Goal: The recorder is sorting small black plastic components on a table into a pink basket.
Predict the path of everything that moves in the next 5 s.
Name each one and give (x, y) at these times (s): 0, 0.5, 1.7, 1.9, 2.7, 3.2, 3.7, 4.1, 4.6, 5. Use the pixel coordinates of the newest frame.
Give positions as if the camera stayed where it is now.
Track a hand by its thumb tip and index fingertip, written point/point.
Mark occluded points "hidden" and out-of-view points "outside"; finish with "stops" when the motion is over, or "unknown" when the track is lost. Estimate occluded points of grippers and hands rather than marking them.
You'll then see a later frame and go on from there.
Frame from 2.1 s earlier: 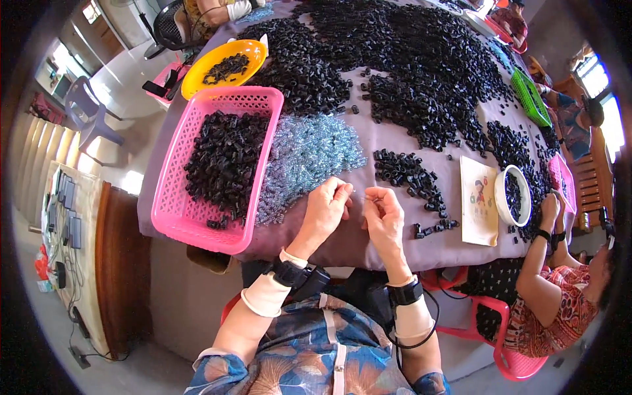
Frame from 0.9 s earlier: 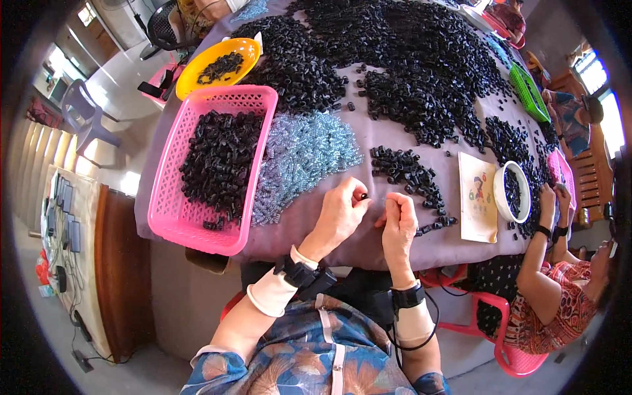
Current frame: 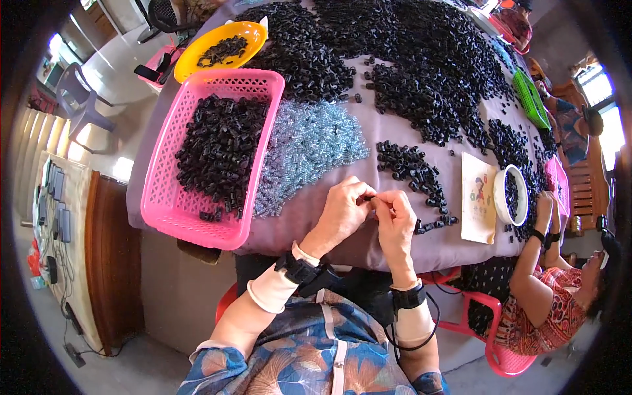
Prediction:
left hand: (369, 202)/(372, 192) (375, 205)/(372, 197) (366, 192)/(371, 189) (364, 190)/(367, 186) (359, 191)/(361, 184) (364, 194)/(364, 183) (361, 194)/(363, 183) (256, 143)/(236, 125) (312, 191)/(312, 184) (313, 192)/(311, 178)
right hand: (377, 203)/(379, 199) (398, 178)/(399, 171) (370, 202)/(372, 201) (370, 201)/(372, 198) (357, 203)/(358, 185) (365, 197)/(360, 189) (369, 196)/(369, 183) (343, 186)/(343, 180) (326, 179)/(329, 175) (329, 179)/(331, 171)

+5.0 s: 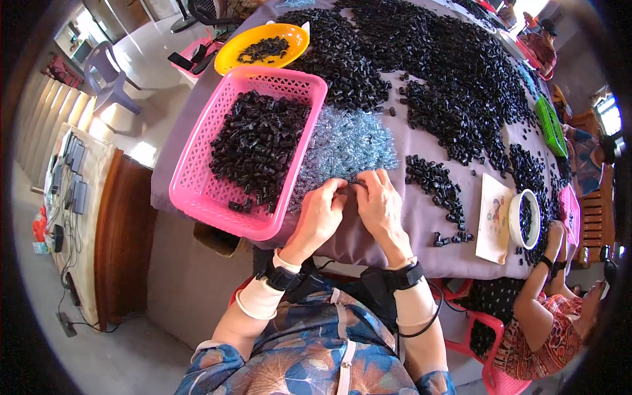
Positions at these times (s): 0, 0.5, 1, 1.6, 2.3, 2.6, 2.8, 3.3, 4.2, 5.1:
small black plastic component: hidden hidden hidden hidden (412, 184) (390, 209) (391, 213) (391, 213) (392, 204) (396, 205)
left hand: (343, 196)/(343, 183) (346, 195)/(347, 184) (384, 200)/(383, 202) (358, 170)/(354, 162) (412, 186)/(412, 176) (392, 214)/(396, 207) (392, 218)/(397, 209) (391, 218)/(396, 212) (389, 206)/(395, 199) (395, 202)/(400, 197)
right hand: (360, 186)/(363, 178) (372, 190)/(374, 186) (389, 207)/(389, 203) (416, 208)/(418, 203) (421, 210)/(419, 209) (421, 211)/(421, 208) (409, 216)/(409, 215) (400, 218)/(402, 214) (414, 191)/(413, 186) (401, 207)/(399, 212)

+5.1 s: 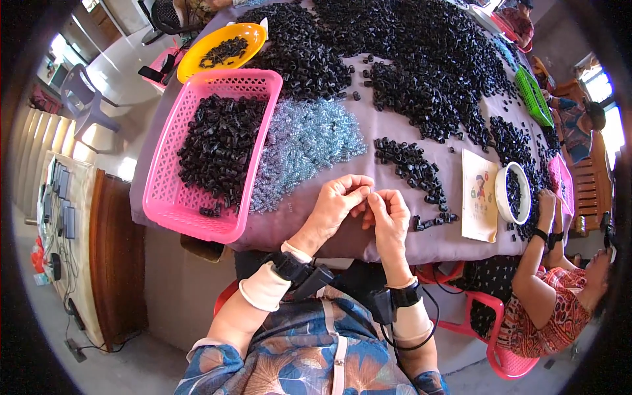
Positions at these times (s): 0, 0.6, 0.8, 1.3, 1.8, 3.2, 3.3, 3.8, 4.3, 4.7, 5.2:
small black plastic component: (367, 192) (370, 193) (367, 192) (365, 191) (370, 191) (358, 191) (342, 181) hidden hidden hidden hidden
left hand: (366, 189)/(372, 183) (364, 192)/(371, 187) (362, 188)/(369, 186) (360, 189)/(366, 184) (363, 191)/(369, 186) (360, 194)/(359, 182) (346, 187)/(344, 175) (246, 153)/(231, 136) (380, 176)/(381, 167) (393, 165)/(394, 155) (376, 199)/(381, 184)
right hand: (373, 194)/(372, 199) (368, 198)/(372, 202) (363, 198)/(370, 200) (359, 197)/(369, 193) (362, 198)/(373, 199) (364, 199)/(364, 184) (358, 202)/(358, 192) (297, 213)/(289, 203) (398, 195)/(399, 190) (398, 196)/(398, 192) (394, 195)/(392, 192)

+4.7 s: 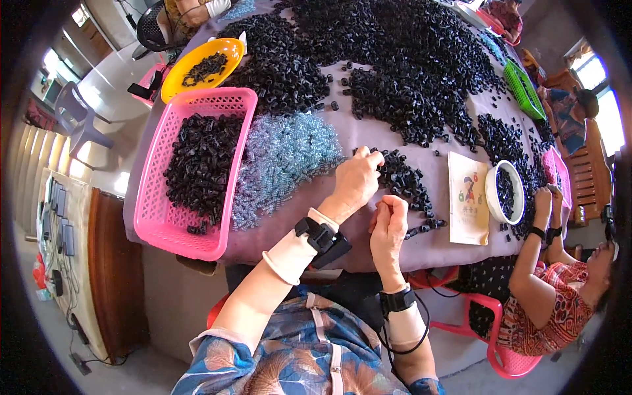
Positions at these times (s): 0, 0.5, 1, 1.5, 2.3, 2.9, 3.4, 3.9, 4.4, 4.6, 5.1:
small black plastic component: hidden (357, 203) (357, 207) (354, 207) (359, 207) (359, 206) (360, 208) (361, 212) (360, 216) (359, 217) (357, 211)
small black plastic cap: hidden hidden hidden hidden hidden (375, 192) (368, 210) (366, 214) hidden hidden hidden
left hand: (376, 173)/(377, 164) (359, 210)/(363, 195) (357, 212)/(361, 204) (350, 206)/(355, 202) (351, 200)/(358, 200) (352, 201)/(358, 198) (355, 202)/(360, 199) (357, 205)/(362, 203) (358, 209)/(364, 205) (355, 209)/(361, 203) (354, 209)/(354, 199)
right hand: (382, 206)/(382, 201) (377, 205)/(375, 201) (367, 211)/(367, 208) (357, 214)/(361, 210) (386, 192)/(389, 184) (374, 194)/(375, 189) (365, 215)/(370, 207) (359, 219)/(368, 213) (353, 222)/(365, 216) (350, 225)/(362, 212) (348, 221)/(350, 204)

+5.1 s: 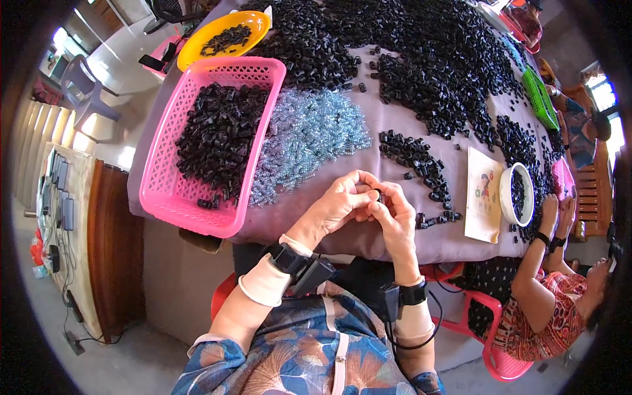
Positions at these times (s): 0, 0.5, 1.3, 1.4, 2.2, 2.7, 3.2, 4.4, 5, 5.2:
left hand: (377, 192)/(377, 183) (380, 197)/(379, 184) (245, 126)/(237, 115) (238, 126)/(227, 113) (373, 185)/(372, 179) (405, 179)/(406, 169) (376, 186)/(379, 180) (369, 179)/(374, 178) stops
right hand: (370, 205)/(372, 188) (375, 204)/(374, 193) (351, 195)/(350, 189) (332, 189)/(331, 184) (396, 191)/(397, 186) (405, 201)/(408, 198) (391, 200)/(394, 198) (393, 162)/(396, 156) (392, 166)/(392, 162) (393, 184)/(392, 180)

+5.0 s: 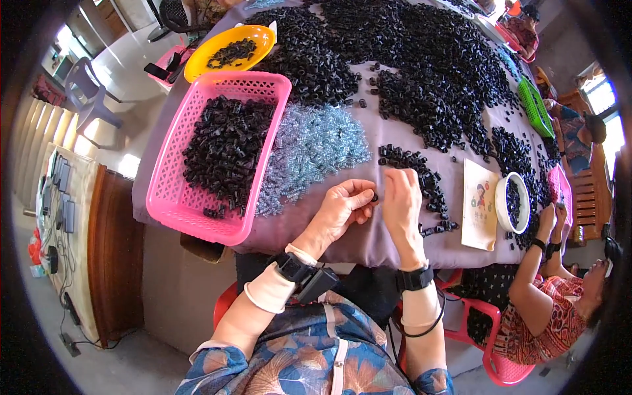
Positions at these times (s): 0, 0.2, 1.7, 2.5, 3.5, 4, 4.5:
small black plastic component: hidden hidden hidden hidden hidden (395, 196) (378, 194)
left hand: (369, 190)/(374, 187) (370, 191)/(375, 186) (371, 195)/(370, 189) (372, 202)/(375, 189) (270, 143)/(258, 129) (365, 190)/(366, 188) (404, 175)/(402, 166)
right hand: (390, 179)/(391, 174) (392, 196)/(390, 192) (366, 207)/(369, 191) (371, 207)/(369, 199) (389, 168)/(388, 157) (391, 197)/(396, 193) (400, 203)/(403, 199)

